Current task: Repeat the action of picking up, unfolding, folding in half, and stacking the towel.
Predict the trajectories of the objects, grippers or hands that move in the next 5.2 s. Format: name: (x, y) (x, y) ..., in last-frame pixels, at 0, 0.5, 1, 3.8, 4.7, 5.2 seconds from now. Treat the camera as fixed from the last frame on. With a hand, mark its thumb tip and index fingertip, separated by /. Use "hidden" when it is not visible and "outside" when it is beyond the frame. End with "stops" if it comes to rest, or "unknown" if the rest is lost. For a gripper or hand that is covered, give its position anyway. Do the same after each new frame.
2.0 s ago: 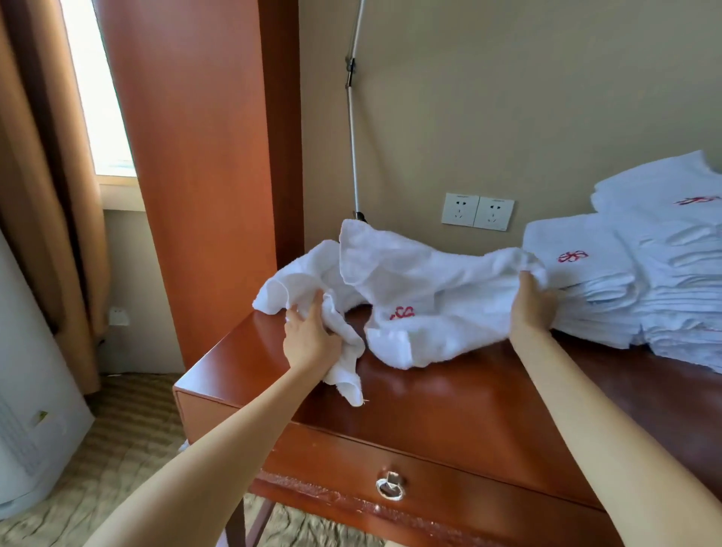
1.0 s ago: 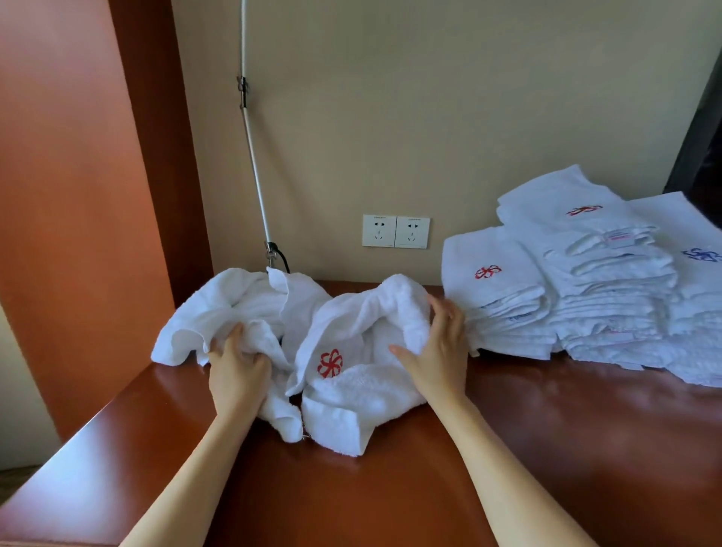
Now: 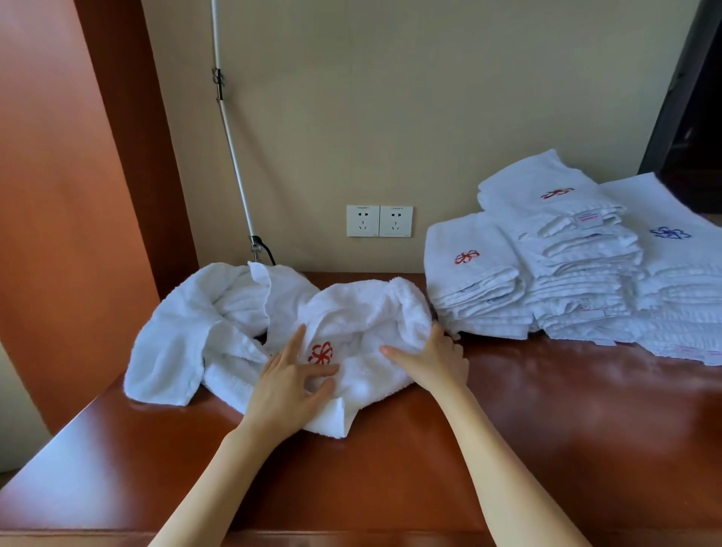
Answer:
white towel with red flower logo: (359, 344) (374, 347) (521, 349) (549, 467) (561, 485) (588, 465)
left hand: (337, 378)/(342, 364) (340, 362)/(321, 350) (331, 258)/(346, 259) (439, 357)/(428, 363) (464, 352)/(450, 372) (440, 293)/(405, 308)
right hand: (382, 345)/(433, 320) (432, 377)/(436, 356) (671, 314)/(679, 319) outside outside outside

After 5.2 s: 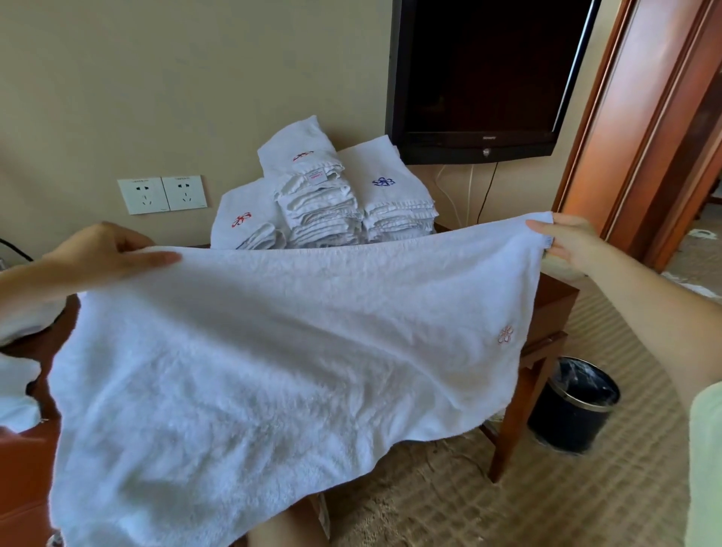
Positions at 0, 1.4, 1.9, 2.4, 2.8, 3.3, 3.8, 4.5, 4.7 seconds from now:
white towel with red flower logo: (310, 355) (309, 365) (314, 365) (302, 379) (269, 378) (285, 379) (313, 379) (321, 348) (323, 331)
left hand: (177, 255)/(138, 275) (186, 300)/(176, 302) (231, 301)/(236, 288) (292, 340)/(287, 318) (384, 418)/(400, 383) (377, 463)/(422, 428) (393, 437)/(437, 406) (354, 315)/(355, 317) (350, 301)/(342, 313)
right hand: (520, 221)/(528, 220) (454, 251)/(462, 253) (437, 265)/(448, 253) (399, 310)/(405, 304) (448, 348)/(446, 334) (493, 379)/(477, 394) (534, 371)/(533, 375) (525, 267)/(516, 270) (501, 281)/(501, 288)

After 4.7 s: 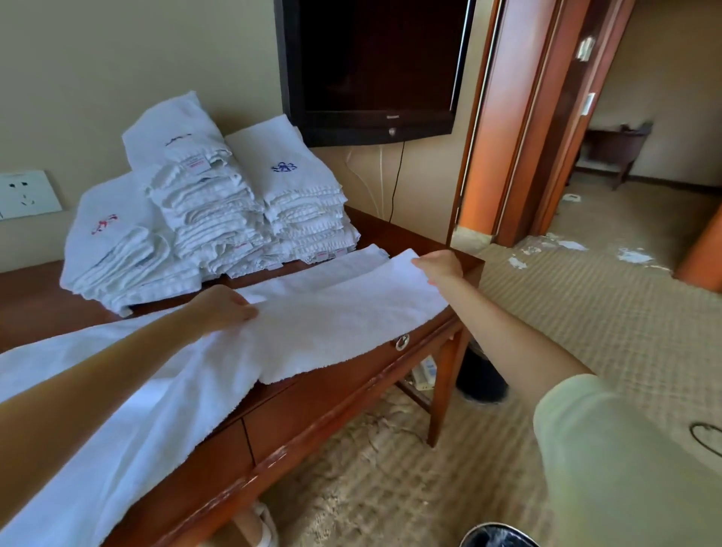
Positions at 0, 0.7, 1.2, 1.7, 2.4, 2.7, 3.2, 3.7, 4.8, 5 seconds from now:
white towel with red flower logo: (231, 344) (236, 340) (207, 362) (142, 393) (135, 409) (136, 406) (112, 416) (188, 381) (176, 393) (193, 380)
left hand: (258, 306)/(250, 320) (256, 334)/(234, 338) (194, 346)/(195, 354) outside/(42, 477) outside/(21, 494) outside/(18, 496) outside outside outside outside
right hand: (416, 261)/(417, 269) (411, 269)/(423, 274) (228, 335)/(219, 330) (183, 365)/(166, 370) (137, 466)/(94, 487) (84, 499)/(91, 481) (17, 363)/(72, 372) (70, 391)/(100, 399) outside (36, 432)/(41, 390)

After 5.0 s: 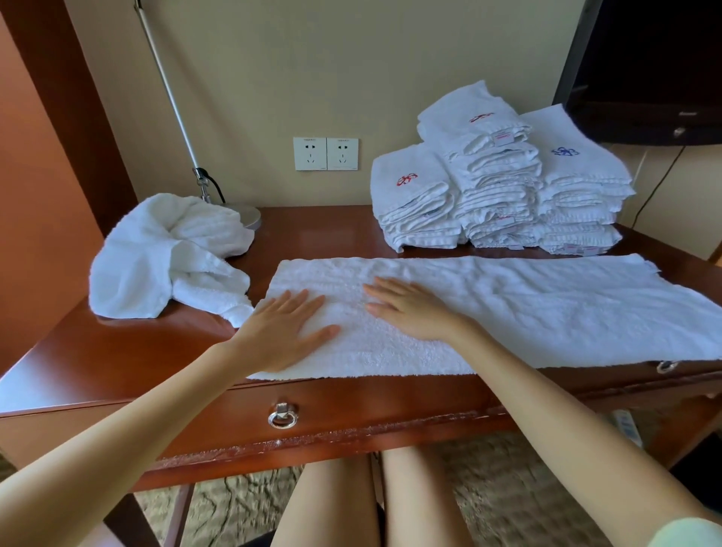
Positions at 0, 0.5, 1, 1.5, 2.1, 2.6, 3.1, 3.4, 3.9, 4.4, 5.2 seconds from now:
white towel with red flower logo: (479, 310) (466, 313) (466, 314) (465, 324) (459, 326) (473, 329) (483, 328) (484, 323) (485, 310) (488, 316) (486, 321)
left hand: (339, 325)/(326, 291) (299, 265)/(302, 247) (298, 260)/(301, 257) (277, 299)/(280, 292) (266, 348)/(266, 340) (425, 326)/(418, 317) (533, 313)/(515, 288) (525, 306)/(506, 285) (498, 307)/(496, 287) (502, 303)/(501, 291) (506, 300)/(508, 290)
right hand: (369, 305)/(365, 282) (394, 264)/(395, 251) (397, 260)/(403, 253) (424, 294)/(428, 293) (421, 335)/(419, 336) (471, 308)/(459, 308) (571, 274)/(572, 269) (563, 266)/(560, 259) (552, 261)/(585, 251) (615, 257)/(616, 258) (598, 259)/(598, 253)

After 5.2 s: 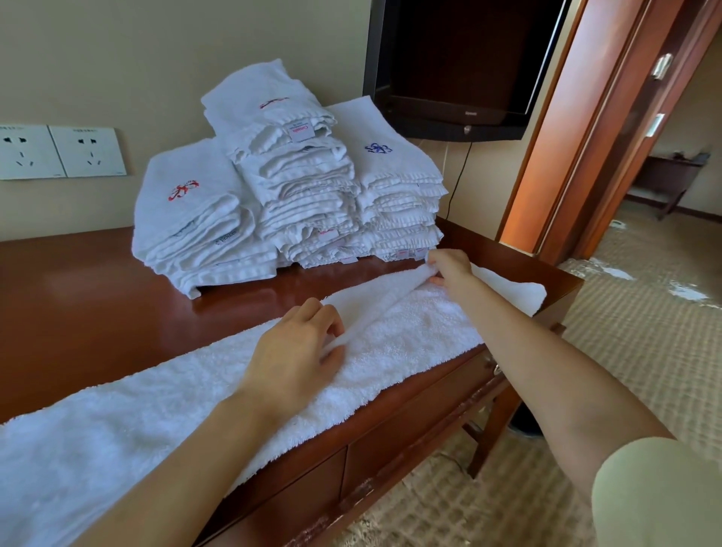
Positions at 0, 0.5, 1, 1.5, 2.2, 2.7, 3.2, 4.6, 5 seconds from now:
white towel with red flower logo: (327, 367) (328, 358) (328, 358) (336, 352) (336, 350) (292, 375) (317, 394) (308, 389) (304, 394)
left hand: (340, 347)/(340, 334) (341, 352)/(341, 341) (369, 349)/(362, 346) (373, 367)/(364, 368) (391, 395)/(414, 352) (290, 440)/(307, 359) outside/(61, 466) outside outside
right hand: (428, 262)/(427, 256) (435, 239)/(437, 250) (520, 246)/(511, 247) (553, 273)/(543, 277) (524, 291)/(531, 299) (504, 281)/(523, 256) (159, 456)/(155, 394) outside outside

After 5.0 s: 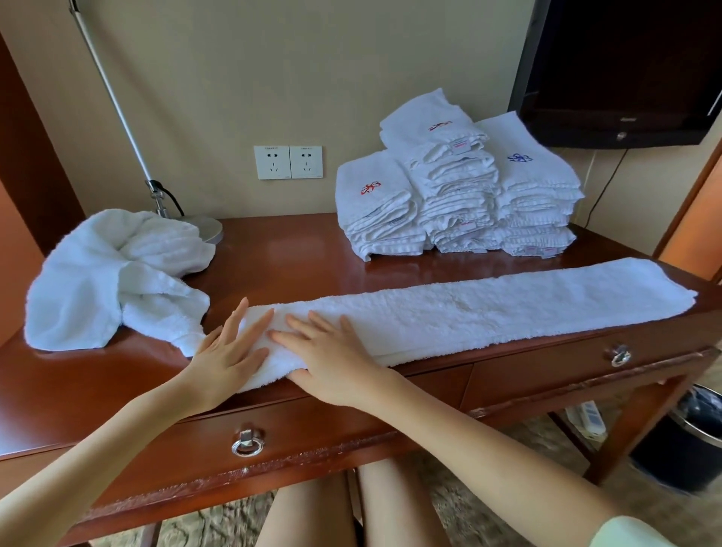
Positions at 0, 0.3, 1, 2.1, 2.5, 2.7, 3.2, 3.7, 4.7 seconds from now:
white towel with red flower logo: (451, 316) (452, 314) (445, 269) (560, 292) (562, 289) (556, 293) (567, 291) (582, 268) (384, 244)
left hand: (266, 348)/(271, 304) (250, 320)/(249, 288) (451, 317)/(381, 244) (520, 320)/(540, 290) (525, 336)/(539, 295) (514, 338)/(531, 292) (476, 319)/(522, 291) (522, 251)/(516, 242) (363, 300)/(369, 299)
right hand: (288, 361)/(270, 324) (258, 350)/(250, 317) (461, 218)/(427, 214) (657, 274)/(640, 270) (666, 282)/(663, 281) (681, 276)/outside (534, 280)/(530, 254) (538, 241)/(531, 230) (424, 130)/(403, 142)

